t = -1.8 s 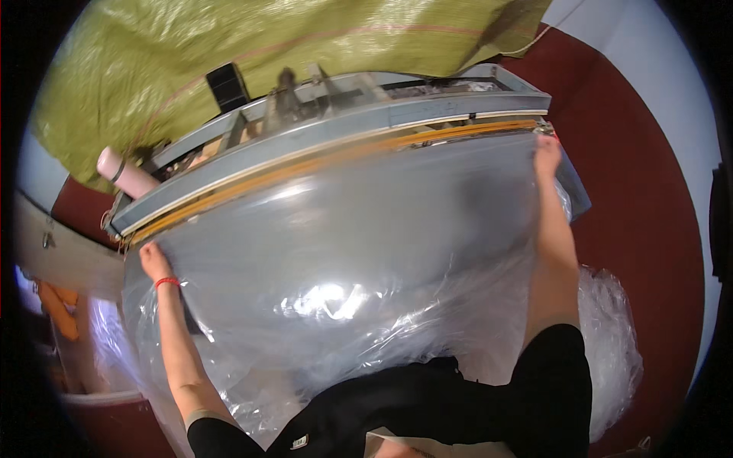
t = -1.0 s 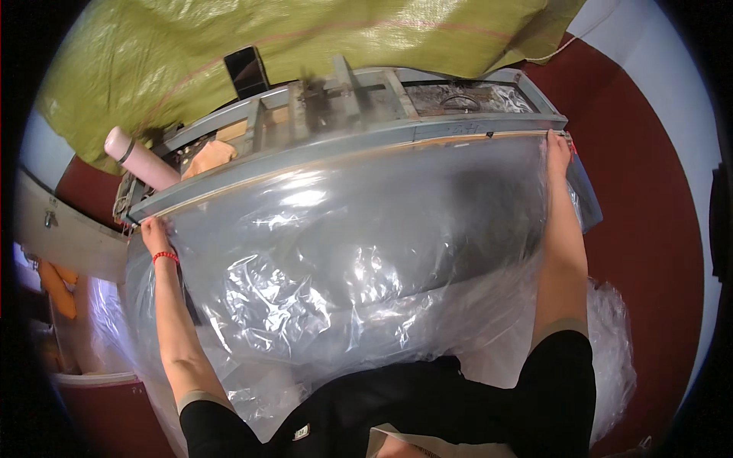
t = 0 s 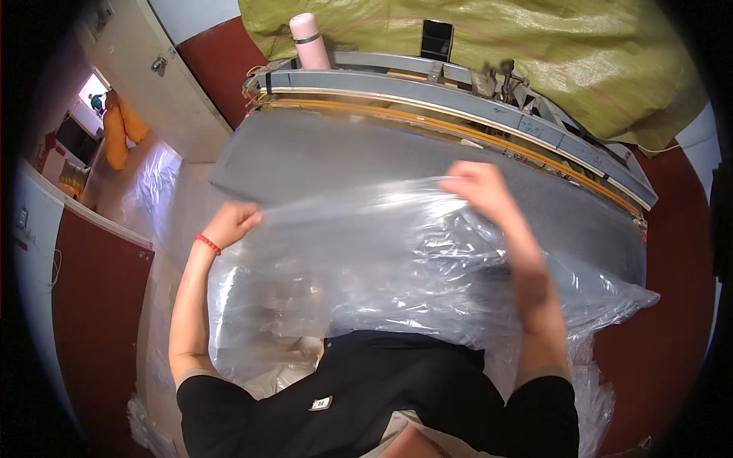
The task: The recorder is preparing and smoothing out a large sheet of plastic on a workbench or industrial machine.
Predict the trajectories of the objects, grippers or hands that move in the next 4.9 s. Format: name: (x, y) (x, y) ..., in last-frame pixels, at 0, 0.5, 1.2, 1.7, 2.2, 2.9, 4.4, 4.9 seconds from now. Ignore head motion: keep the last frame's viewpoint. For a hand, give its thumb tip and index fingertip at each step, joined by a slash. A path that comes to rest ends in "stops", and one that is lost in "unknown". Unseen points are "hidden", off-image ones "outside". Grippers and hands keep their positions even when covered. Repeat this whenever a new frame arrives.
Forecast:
large clear plastic sheet: (395, 269) (408, 274) (486, 268) (502, 293) (528, 283) (452, 264) (469, 224) (470, 222)
left hand: (259, 222)/(253, 221) (180, 135)/(180, 133) (262, 117)/(256, 115) (597, 282)/(596, 277) (551, 244)/(563, 247) (380, 186)/(380, 155) (295, 104)/(295, 112) (288, 102)/(292, 108)
right hand: (446, 185)/(451, 187) (661, 308)/(657, 309) (639, 267)/(639, 272) (637, 265)/(638, 272) (639, 269)/(640, 275) (641, 265)/(642, 271) (620, 206)/(618, 209) (622, 205)/(622, 209)

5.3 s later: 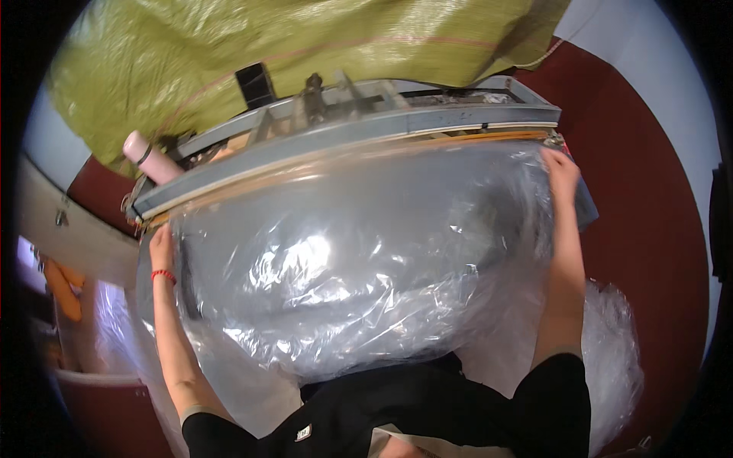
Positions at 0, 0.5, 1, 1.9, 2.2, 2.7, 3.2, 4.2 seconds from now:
large clear plastic sheet: (361, 263) (318, 318) (301, 339) (313, 311) (312, 307) (343, 281) (444, 274) (396, 308)
left hand: (166, 225)/(174, 235) (252, 244)/(257, 248) (261, 254)/(247, 257) (164, 289)/(161, 279) (167, 281)/(165, 274) (159, 240)/(149, 235) (351, 192)/(356, 191) (244, 370)/(241, 361)
right hand: (547, 152)/(546, 152) (468, 179)/(467, 157) (275, 257)/(271, 255) (587, 178)/(586, 179) (585, 177)/(584, 181) (573, 182)/(572, 176) (585, 182)/(582, 191) (575, 176)/(572, 178)

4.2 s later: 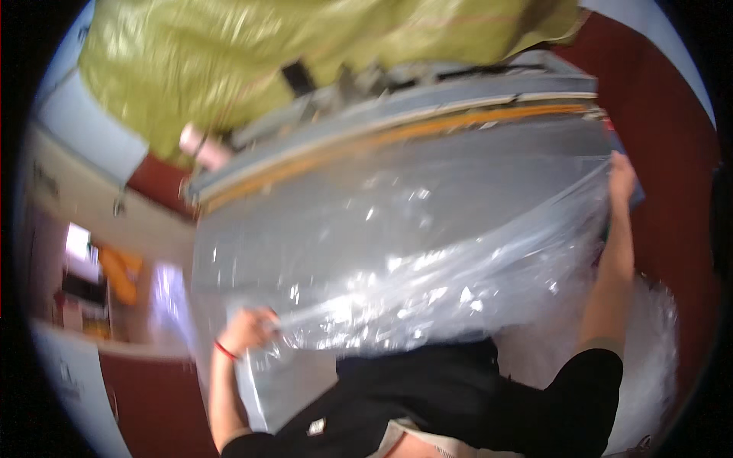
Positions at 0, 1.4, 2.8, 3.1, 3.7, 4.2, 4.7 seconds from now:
large clear plastic sheet: (424, 281) (385, 266) (373, 233) (328, 257) (364, 259) (349, 276) (364, 270)
left hand: (275, 334)/(274, 325) (279, 204)/(275, 201) (232, 199)/(231, 199) (210, 245)/(206, 245) (246, 234)/(232, 220) (236, 240)/(221, 229) (291, 246)/(270, 218)
right hand: (616, 154)/(615, 157) (666, 161)/(659, 159) (512, 85)/(518, 79) (398, 162)/(405, 165) (469, 169)/(470, 164) (439, 189)/(443, 189) (585, 231)/(591, 236)

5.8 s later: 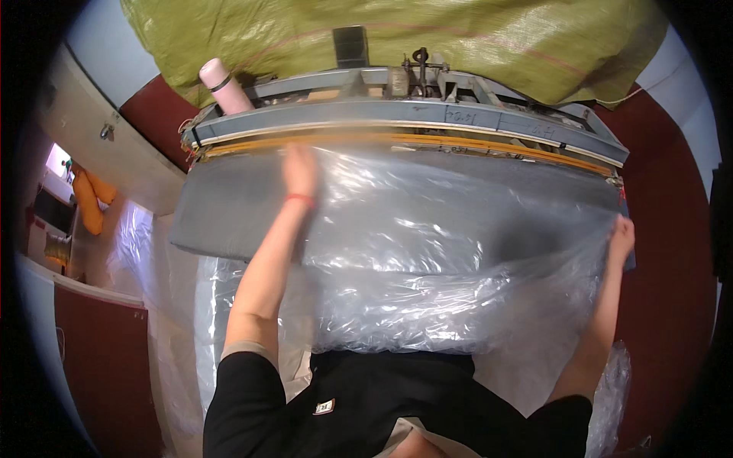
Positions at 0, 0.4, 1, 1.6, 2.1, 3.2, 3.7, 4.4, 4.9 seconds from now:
large clear plastic sheet: (429, 258) (419, 241) (413, 247) (404, 286) (394, 305) (300, 255) (319, 235) (293, 259) (277, 270)
left hand: (303, 148)/(303, 152) (261, 141)/(262, 148) (256, 161)/(257, 163) (367, 206)/(354, 205) (307, 319)/(307, 313) (116, 164)/(114, 171) (220, 182)/(204, 174) (210, 302)/(210, 300) (194, 309)/(191, 303)
right hand: (619, 217)/(617, 224) (575, 160)/(577, 166) (582, 172)/(581, 176) (552, 242)/(554, 233) (542, 143)/(535, 135) (615, 209)/(616, 208) (628, 220)/(629, 225) (604, 170)/(611, 161) (396, 180)/(383, 161)

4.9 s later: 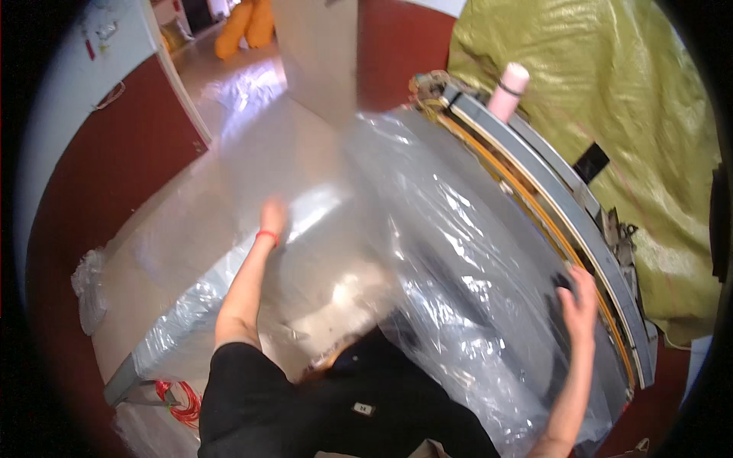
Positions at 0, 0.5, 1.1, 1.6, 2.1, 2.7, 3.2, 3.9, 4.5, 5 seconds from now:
large clear plastic sheet: (424, 263) (416, 259) (394, 264) (399, 277) (431, 260) (501, 320) (548, 374) (546, 392) (550, 396) (541, 394)
left hand: (282, 202)/(282, 195) (300, 212)/(300, 210) (192, 148)/(194, 148) (399, 138)/(378, 101) (228, 86)/(236, 83) (256, 252)/(258, 247) (593, 354)/(593, 348) (578, 350)/(579, 348) (579, 353)/(576, 352) (552, 352)/(552, 349)
right hand: (567, 291)/(573, 273) (541, 289)/(546, 263) (531, 270)/(541, 241) (431, 337)/(428, 330) (636, 257)/(639, 237) (598, 339)/(603, 330) (595, 387)/(601, 381) (602, 389)/(600, 385) (609, 398)/(618, 391) (595, 398)/(591, 394)

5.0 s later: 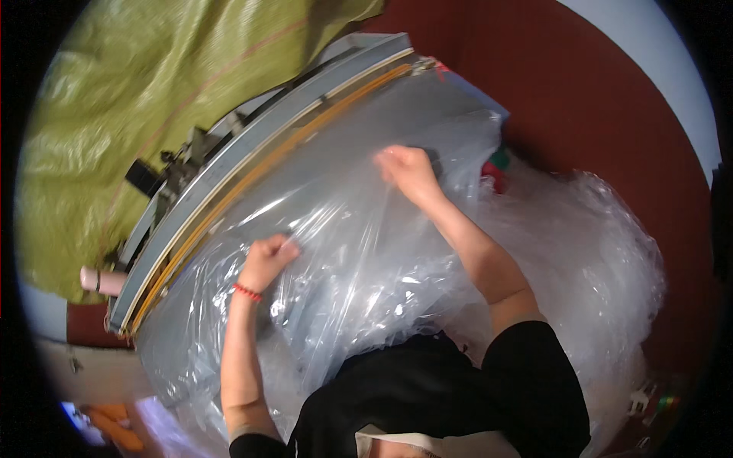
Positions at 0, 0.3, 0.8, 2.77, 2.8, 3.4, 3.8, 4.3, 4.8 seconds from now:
large clear plastic sheet: (349, 263) (377, 253) (348, 281) (300, 270) (298, 270) (283, 276) (274, 288) (264, 333) (310, 297)
left hand: (296, 254)/(295, 253) (285, 255)/(282, 262) (248, 319)/(248, 319) (156, 281)/(162, 281) (151, 287)/(158, 287) (148, 301)/(150, 303) (153, 302)/(152, 303) (178, 364)/(168, 364) (176, 323)/(164, 319)
right hand: (382, 158)/(377, 164) (480, 128)/(484, 130) (483, 112)/(490, 115) (455, 66)/(454, 69) (436, 66)/(439, 67) (382, 81)/(386, 82) (371, 79)/(379, 75) (276, 224)/(281, 221) (418, 105)/(426, 104)

